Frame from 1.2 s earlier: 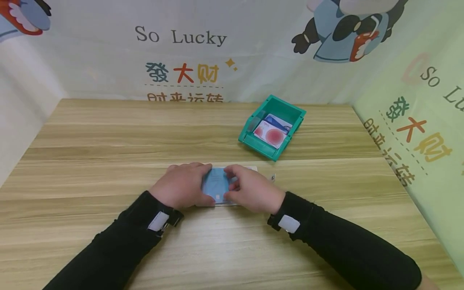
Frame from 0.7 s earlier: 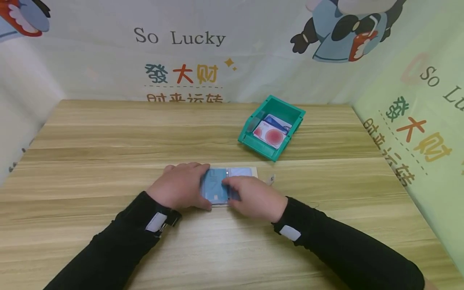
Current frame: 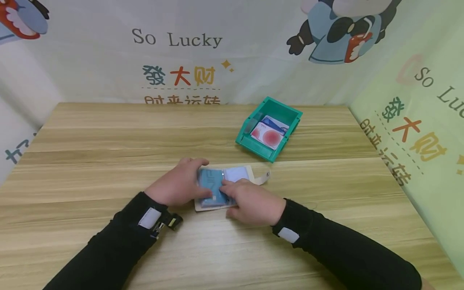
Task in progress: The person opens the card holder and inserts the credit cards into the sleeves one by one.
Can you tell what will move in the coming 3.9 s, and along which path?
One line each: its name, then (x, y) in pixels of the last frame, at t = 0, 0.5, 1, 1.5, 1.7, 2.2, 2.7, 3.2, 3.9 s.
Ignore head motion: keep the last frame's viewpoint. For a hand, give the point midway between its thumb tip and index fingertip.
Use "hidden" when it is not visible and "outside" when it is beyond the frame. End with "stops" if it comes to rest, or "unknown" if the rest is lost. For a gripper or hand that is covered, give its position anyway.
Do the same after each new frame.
left hand: (208, 177) (209, 177) (207, 171) (215, 172) (218, 174) (224, 177) (221, 184) (223, 183) (224, 186)
right hand: (218, 196) (246, 176) (242, 183) (235, 185) (234, 186) (234, 184) (234, 184) (226, 185) (221, 186)

